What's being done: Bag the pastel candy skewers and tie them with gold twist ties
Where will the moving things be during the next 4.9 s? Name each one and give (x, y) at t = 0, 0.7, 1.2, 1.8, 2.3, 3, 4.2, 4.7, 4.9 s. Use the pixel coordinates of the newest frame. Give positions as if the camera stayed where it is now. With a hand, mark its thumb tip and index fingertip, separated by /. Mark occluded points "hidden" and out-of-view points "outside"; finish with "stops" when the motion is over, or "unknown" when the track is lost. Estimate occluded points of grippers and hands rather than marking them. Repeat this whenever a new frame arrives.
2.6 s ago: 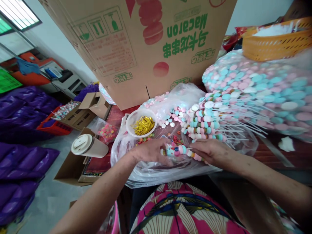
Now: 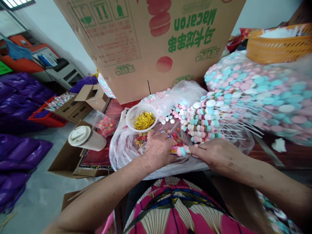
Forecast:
pastel candy skewer: (179, 151) (176, 156) (161, 160) (164, 156) (162, 147) (145, 169) (124, 154) (128, 155) (130, 152)
clear printed candy bag: (175, 151) (175, 157) (161, 160) (166, 156) (163, 146) (145, 169) (124, 155) (128, 156) (130, 153)
left hand: (182, 156)/(172, 148) (188, 172)/(185, 159) (179, 154)/(177, 136) (171, 148)/(170, 150) (164, 141)/(165, 142) (155, 160)/(153, 163) (124, 144)/(126, 147) (128, 143)/(129, 145) (130, 139)/(135, 142)
right hand: (202, 153)/(192, 154) (187, 152)/(181, 151) (179, 147)/(182, 153) (175, 142)/(178, 148) (163, 147)/(167, 149) (153, 155)/(152, 155) (139, 119)/(141, 121) (139, 120)/(140, 118) (140, 124)/(138, 128)

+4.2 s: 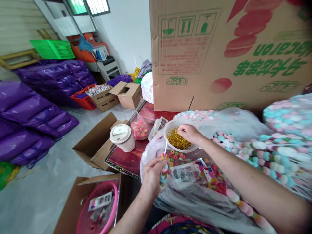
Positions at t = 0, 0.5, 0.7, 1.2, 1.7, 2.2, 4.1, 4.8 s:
pastel candy skewer: (164, 170) (167, 173) (172, 172) (180, 185) (187, 202) (187, 198) hidden hidden
clear printed candy bag: (164, 172) (167, 174) (172, 173) (180, 187) (187, 204) (187, 201) hidden hidden
gold twist tie: hidden hidden (187, 140) (182, 162) (184, 175) (191, 174) hidden hidden
pastel candy skewer: hidden hidden hidden hidden hidden hidden (261, 212) (282, 213)
clear printed candy bag: hidden hidden hidden hidden hidden hidden (207, 166) (240, 200)
left hand: (167, 160)/(167, 163) (170, 159)/(169, 161) (175, 157)/(177, 161) (183, 167)/(184, 174) (191, 177)/(187, 176) (197, 175)/(193, 177) (209, 176)/(206, 178) (231, 200)/(223, 205)
right hand: (177, 132)/(178, 135) (179, 134)/(179, 132) (187, 142)/(183, 145) (187, 167)/(182, 153) (189, 178)/(192, 189) (194, 179)/(192, 184) unknown

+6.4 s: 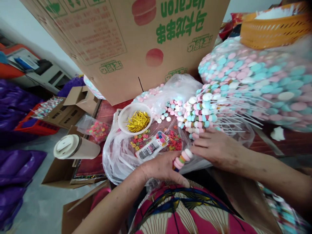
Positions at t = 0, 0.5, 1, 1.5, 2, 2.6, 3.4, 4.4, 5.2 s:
pastel candy skewer: (182, 160) (183, 160) (175, 156) (174, 154) (176, 150) (176, 153) (175, 150) (178, 158) (179, 160)
clear printed candy bag: (175, 168) (174, 165) (164, 163) (165, 160) (166, 156) (170, 156) (162, 151) (166, 167) (173, 162)
left hand: (188, 189)/(191, 158) (191, 174)/(181, 141) (171, 180)/(166, 173) unknown
right hand: (199, 148)/(195, 151) (196, 154)/(192, 157) (192, 148)/(188, 150) (195, 146)/(185, 147) (193, 141)/(192, 144) (188, 149)/(187, 153) (199, 149)/(196, 153) (201, 146)/(194, 148) (198, 154)/(194, 159)

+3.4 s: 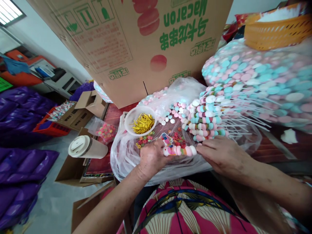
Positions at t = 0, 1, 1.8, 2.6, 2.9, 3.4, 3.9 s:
pastel candy skewer: (179, 151) (181, 159) (183, 161) (168, 154) (164, 164) (165, 156) (158, 173)
clear printed candy bag: (166, 151) (170, 166) (177, 162) (170, 153) (165, 163) (167, 154) (158, 174)
left hand: (175, 155)/(165, 147) (177, 189)/(174, 175) (188, 185)/(181, 169) (178, 150)/(177, 142) (177, 153)/(175, 160) (167, 147)/(167, 155) (164, 156)/(163, 163)
right hand: (203, 150)/(200, 154) (204, 146)/(197, 148) (201, 155)/(198, 159) (187, 150)/(186, 155) (180, 150)/(182, 155) (170, 154)/(171, 151) (166, 149)/(167, 153)

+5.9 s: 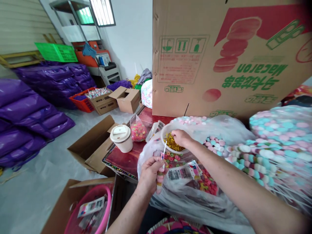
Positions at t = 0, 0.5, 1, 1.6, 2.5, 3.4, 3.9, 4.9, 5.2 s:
pastel candy skewer: (160, 175) (163, 176) (164, 173) (177, 187) (180, 194) (187, 185) (198, 170) hidden hidden
clear printed candy bag: (160, 177) (163, 177) (164, 175) (177, 189) (180, 197) (187, 187) (198, 170) hidden hidden
gold twist tie: hidden (173, 133) (181, 136) (182, 167) (184, 171) (188, 172) (204, 187) hidden hidden
clear printed candy bag: hidden hidden hidden hidden hidden hidden hidden (196, 163) (195, 172)
left hand: (164, 160)/(161, 163) (167, 160)/(163, 162) (168, 158)/(165, 160) (180, 169)/(180, 169) (186, 174)/(183, 180) (185, 172)/(179, 173) (185, 160)/(200, 172) (197, 166)/(187, 159) (195, 165)/(193, 162)
right hand: (170, 140)/(171, 136) (178, 137)/(175, 136) (182, 140)/(180, 143) (180, 170)/(183, 174) (184, 175)/(183, 177) (196, 179)/(195, 187) (204, 179)/(209, 190) outside (254, 208)/(242, 198)

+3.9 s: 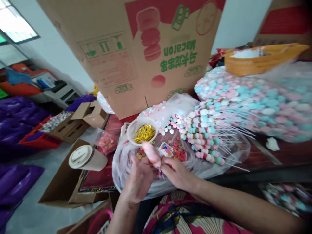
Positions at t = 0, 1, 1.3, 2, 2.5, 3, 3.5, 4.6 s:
pastel candy skewer: (152, 155) outside hidden hidden hidden hidden hidden hidden
clear printed candy bag: (152, 155) outside hidden hidden hidden hidden hidden hidden
clear printed candy bag: hidden (166, 146) (164, 155) (165, 149) (174, 150) (180, 155) (179, 156) (178, 160)
left hand: (134, 154)/(157, 155) (166, 148)/(158, 146) (161, 150)/(161, 147) (163, 149)/(163, 151) (176, 158)/(172, 157) (176, 161)/(179, 165) (173, 161)/(178, 162) (169, 161)/(172, 167)
right hand: (159, 159)/(165, 166) outside (197, 161)/(191, 157) (170, 145)/(170, 147) (180, 150)/(180, 154) (230, 162)/(226, 159) (229, 166)/(230, 167) (236, 159)/(224, 156)

